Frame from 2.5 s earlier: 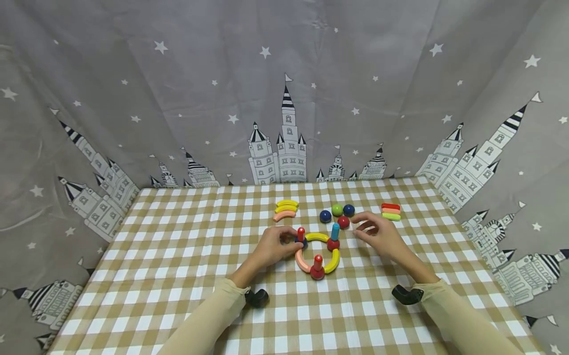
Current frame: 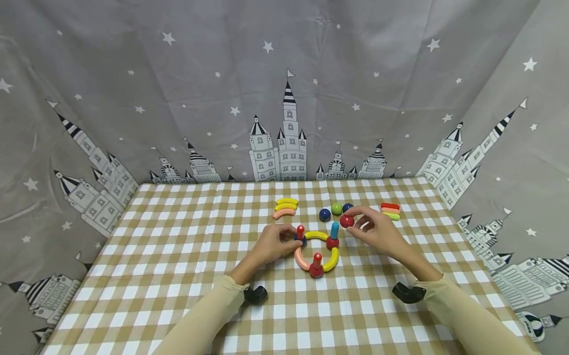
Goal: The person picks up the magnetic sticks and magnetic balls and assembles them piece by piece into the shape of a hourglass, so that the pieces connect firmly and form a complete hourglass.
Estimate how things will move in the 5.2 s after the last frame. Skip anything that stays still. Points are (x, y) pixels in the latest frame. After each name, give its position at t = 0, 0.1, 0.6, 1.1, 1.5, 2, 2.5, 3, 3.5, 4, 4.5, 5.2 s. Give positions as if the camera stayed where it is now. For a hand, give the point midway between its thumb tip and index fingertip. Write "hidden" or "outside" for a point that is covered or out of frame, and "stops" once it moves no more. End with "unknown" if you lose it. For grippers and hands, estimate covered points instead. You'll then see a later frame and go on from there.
red magnetic ball: (347, 221) (343, 223) (324, 244) (320, 250) (318, 243) (318, 240) stops
right hand: (335, 223) (331, 226) (311, 246) (308, 252) (306, 242) (306, 239) (306, 239) (307, 239) (306, 238) (307, 237) (324, 226) (323, 230)

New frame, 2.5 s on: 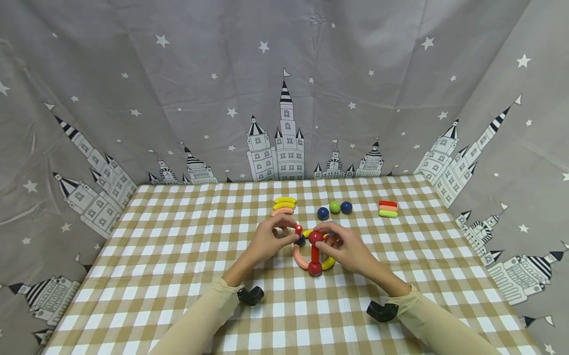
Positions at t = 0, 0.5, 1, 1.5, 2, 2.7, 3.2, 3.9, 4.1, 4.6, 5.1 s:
short light blue magnetic stick: (332, 226) (332, 226) (332, 226) (332, 226) (332, 226) (330, 231) (331, 234) (327, 236) stops
left hand: (288, 230) (296, 233) (297, 236) (298, 237) (298, 238) (298, 236) (299, 234) (305, 234) stops
right hand: (304, 237) (304, 237) (304, 236) (305, 235) (321, 224) (321, 228) (321, 232) (316, 235) (313, 237) stops

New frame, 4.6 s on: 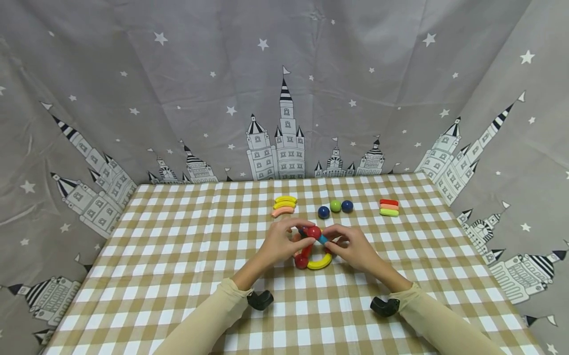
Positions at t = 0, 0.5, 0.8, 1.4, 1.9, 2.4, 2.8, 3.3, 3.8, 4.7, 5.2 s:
ring of curved magnetic sticks and balls: (312, 249) (315, 250) (314, 250) (315, 250) (317, 251) (316, 251) (316, 251) (322, 250) stops
short light blue magnetic stick: (323, 240) (326, 240) (326, 241) (327, 241) (328, 243) (327, 243) (327, 243) (333, 242) stops
red magnetic ball: (314, 233) (317, 233) (317, 234) (318, 234) (318, 234) (317, 234) (317, 233) (323, 234) stops
short lime green magnetic stick: (389, 212) (389, 212) (389, 212) (389, 212) (389, 212) (389, 212) (388, 213) (384, 214) (384, 217) (351, 212) (328, 217)
right hand: (312, 238) (315, 239) (315, 239) (316, 240) (330, 233) (366, 213) (376, 209) (371, 214) (370, 214) (340, 211) (316, 215)

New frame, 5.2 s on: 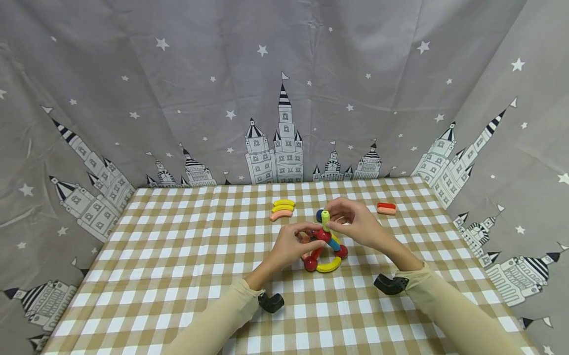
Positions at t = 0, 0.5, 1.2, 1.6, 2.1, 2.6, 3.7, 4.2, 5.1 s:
short pink magnetic stick: (386, 211) (386, 211) (386, 211) (386, 211) (386, 211) (386, 210) (381, 214) (375, 208) (339, 217)
right hand: (314, 218) (309, 218) (323, 216) (349, 212) (370, 207) (372, 209) (367, 210) (361, 205) (329, 217)

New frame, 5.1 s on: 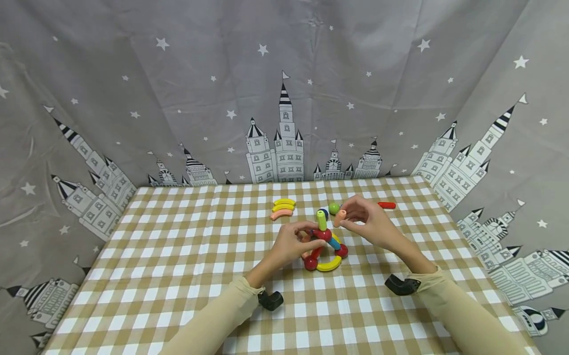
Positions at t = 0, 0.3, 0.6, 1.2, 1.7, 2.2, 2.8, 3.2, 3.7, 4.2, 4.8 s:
right hand: (329, 217) (324, 219) (321, 220) (322, 220) (323, 220) (324, 220) (324, 219) (324, 220) (332, 210) (336, 206) (335, 207)

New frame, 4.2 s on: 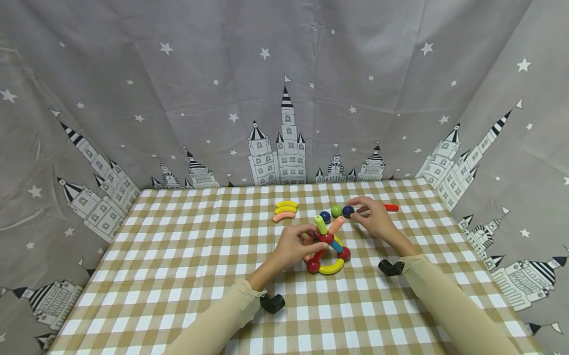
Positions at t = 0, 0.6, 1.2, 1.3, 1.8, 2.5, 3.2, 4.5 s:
right hand: (339, 209) (337, 209) (338, 208) (339, 208) (343, 206) (335, 210) (333, 213) (315, 229)

